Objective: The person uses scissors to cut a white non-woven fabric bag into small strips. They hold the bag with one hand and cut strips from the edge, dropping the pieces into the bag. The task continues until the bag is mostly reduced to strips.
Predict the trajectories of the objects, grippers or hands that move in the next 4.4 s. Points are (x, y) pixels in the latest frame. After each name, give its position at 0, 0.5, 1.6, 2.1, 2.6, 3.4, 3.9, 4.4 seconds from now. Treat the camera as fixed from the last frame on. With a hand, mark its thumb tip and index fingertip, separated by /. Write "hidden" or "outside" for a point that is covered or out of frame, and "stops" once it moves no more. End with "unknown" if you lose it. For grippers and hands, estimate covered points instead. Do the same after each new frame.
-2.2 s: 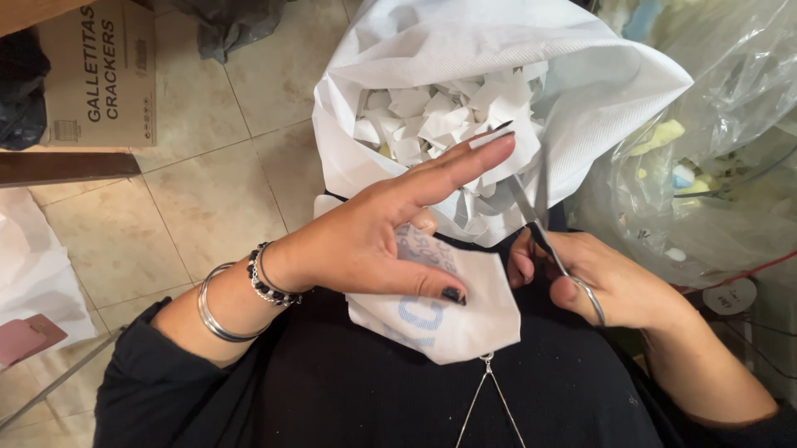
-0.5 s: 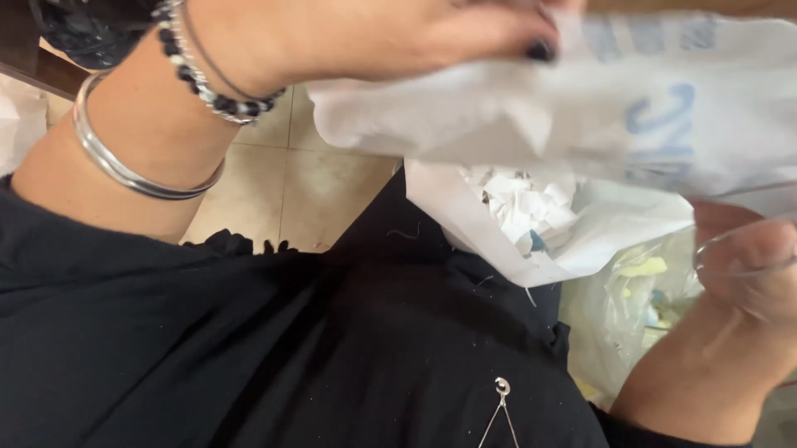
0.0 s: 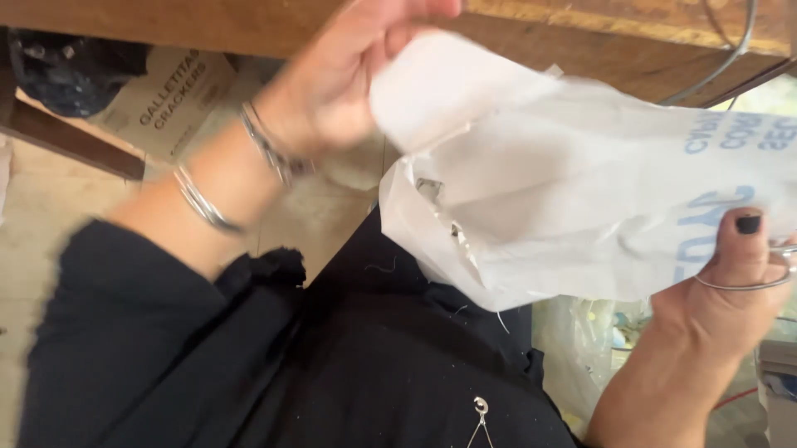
metal scissors: (766, 268) (760, 249) (747, 242) (784, 266) outside (771, 190) (729, 201) (716, 241)
white fabric piece with blue print: (598, 180) (576, 169) (569, 168) (605, 178) (663, 182) (639, 137) (640, 124) hidden
left hand: (401, 28)/(476, 31) (518, 143)/(538, 94) (490, 124)/(522, 93) (571, 145)/(595, 139) (587, 164)/(613, 62) (642, 160)/(637, 123) (625, 127)/(631, 116) unknown
right hand: (743, 210)/(749, 159) (725, 240)/(703, 217) (636, 228)/(664, 204) (708, 246)/(731, 203) (731, 190)/(762, 158) (688, 174)/(661, 160) (592, 195)/(619, 173) (617, 225)/(619, 213)

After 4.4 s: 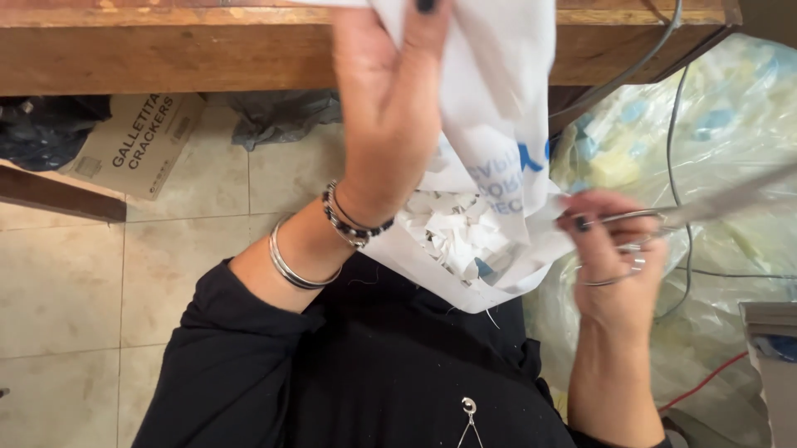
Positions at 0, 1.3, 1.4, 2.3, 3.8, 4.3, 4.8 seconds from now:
metal scissors: (673, 218) (569, 268) (545, 272) (554, 241) (545, 234) (556, 240) (565, 225)
white fabric piece with blue print: hidden (533, 66) (554, 55) (597, 77) (564, 87) (566, 141) (555, 171)
right hand: (577, 213)/(579, 200) (546, 329)/(539, 298) (526, 335)/(503, 277) (532, 290)/(518, 277) (502, 277)/(529, 278) (521, 284)/(547, 280) (532, 280)/(536, 244)

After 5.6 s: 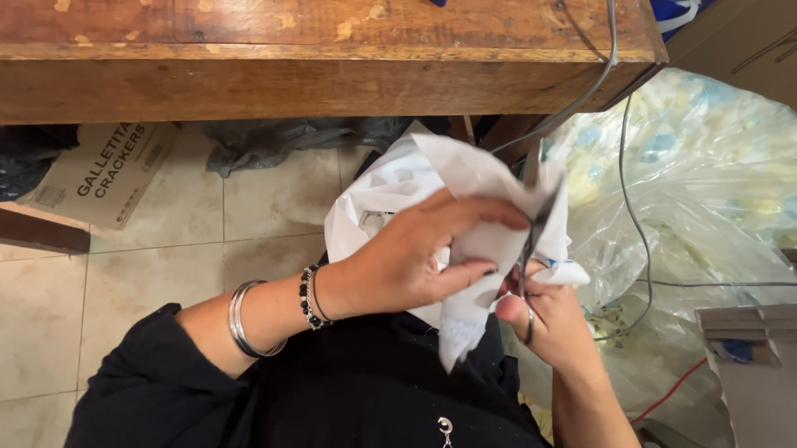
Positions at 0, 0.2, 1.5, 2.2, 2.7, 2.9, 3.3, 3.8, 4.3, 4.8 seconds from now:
metal scissors: (528, 249) (526, 246) (542, 252) (599, 230) (603, 235) (563, 237) (571, 266) (518, 335) (492, 311) (484, 305)
white fabric piece with blue print: (492, 243) (484, 242) (475, 281) (484, 259) (242, 299) (408, 297) (434, 288) (406, 281) (420, 296) (424, 302)
left hand: (487, 263)/(517, 222) (475, 271)/(502, 233) (516, 242)/(514, 247) (468, 194)/(496, 198) (341, 281)/(311, 208) (462, 327)/(445, 197) (428, 272)/(468, 238) (370, 281)/(413, 264) (422, 268)/(421, 267) (415, 279)/(430, 275)
right hand: (508, 303)/(505, 295) (507, 317)/(488, 300) (528, 305)/(515, 326) (511, 247)/(520, 240) (514, 228)/(513, 223) (469, 234)/(459, 223) (500, 257)/(508, 260) (519, 380)/(503, 363) (483, 352)/(496, 365) (482, 344)/(492, 357)

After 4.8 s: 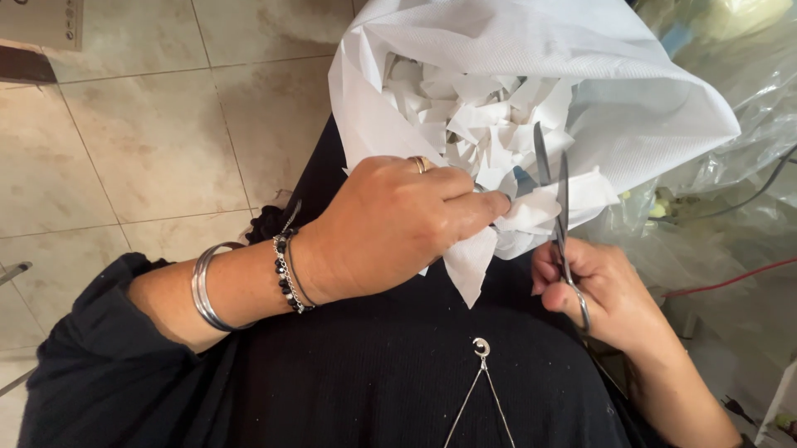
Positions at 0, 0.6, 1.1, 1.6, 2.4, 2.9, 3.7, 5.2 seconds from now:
metal scissors: (559, 230) (555, 238) (561, 230) (553, 233) (550, 231) (642, 220) (564, 246) (588, 268)
white fabric piece with blue print: (479, 243) (476, 243) (468, 236) (508, 225) (506, 229) (515, 227) (513, 215) (491, 186)
left hand: (469, 204)/(494, 202) (443, 193)/(492, 197) (466, 185)/(482, 184) (512, 224)/(523, 226) (500, 232)/(516, 238) (553, 246)/(548, 236) (540, 228)/(537, 217) (524, 205)/(516, 213)
right hand: (553, 296)/(553, 290) (570, 296)/(549, 290) (549, 283)/(552, 294) (532, 298)/(543, 277) (540, 291)/(547, 286) (565, 260)/(576, 214) (573, 321)/(552, 296) (594, 344)/(559, 302)

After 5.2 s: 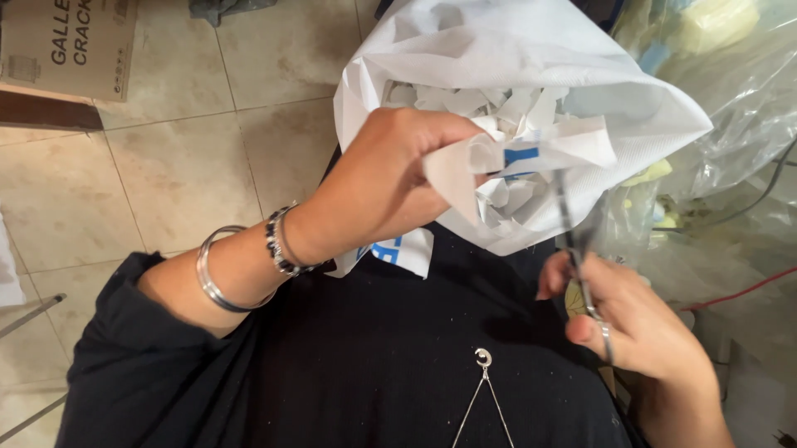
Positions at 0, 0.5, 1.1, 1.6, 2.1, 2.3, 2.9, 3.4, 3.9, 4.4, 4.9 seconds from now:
metal scissors: (575, 255) (546, 225) (554, 230) (543, 224) (542, 235) (537, 229) (695, 151) outside (725, 184) (558, 246) (547, 229)
white fabric piece with blue print: (467, 172) (477, 187) (475, 183) (461, 175) (499, 167) (496, 154) (535, 193) (581, 153) (566, 199) (512, 199) (495, 182)
left hand: (498, 187)/(491, 194) (479, 191)/(461, 206) (502, 200)/(489, 206) (495, 190)/(476, 200) (534, 208)/(513, 170) (536, 200)/(493, 153) (516, 252)/(603, 103) (537, 175)/(532, 186) (551, 203)/(517, 211) (503, 183)/(506, 196) (504, 182)/(490, 198)
right hand: (581, 323)/(554, 294) (528, 276)/(541, 295) (551, 287)/(547, 288) (525, 275)/(539, 294) (554, 298)/(537, 289) (521, 279)/(542, 294) (565, 229)/(575, 156) (667, 150)/(730, 156) (594, 221)/(622, 220) (554, 319)/(551, 288) (551, 306)/(554, 288)

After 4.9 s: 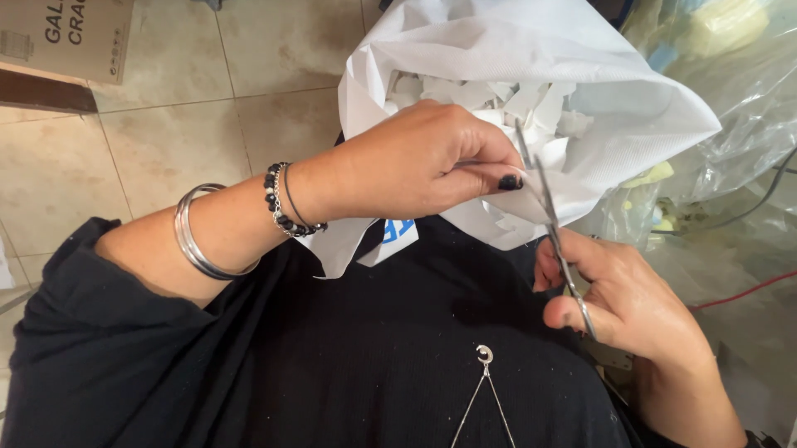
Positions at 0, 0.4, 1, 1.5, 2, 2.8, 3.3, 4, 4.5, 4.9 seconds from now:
metal scissors: (552, 230) (570, 232) (547, 232) (546, 238) (545, 226) (536, 226) (535, 220) (536, 233) (542, 223) (528, 222)
white fabric piece with blue print: (504, 180) (475, 170) (508, 187) (524, 196) (526, 191) (513, 180) (509, 184) (506, 161) (508, 174) (423, 275)
left hand: (514, 181)/(498, 197) (503, 171)/(481, 193) (538, 199)/(531, 193) (540, 204)/(526, 207) (542, 202)/(512, 212) (534, 183)/(505, 204) (534, 188)/(507, 200) (511, 171)/(538, 166) (519, 178)/(513, 183) (522, 194)/(511, 200)
right hand: (554, 307)/(556, 290) (558, 285)/(562, 298) (518, 286)/(532, 289) (539, 295)/(522, 279) (514, 276)/(531, 288) (518, 294)/(523, 277) (508, 276)/(525, 286) (531, 290)/(512, 276) (524, 278)/(530, 280) (507, 280)/(521, 286)

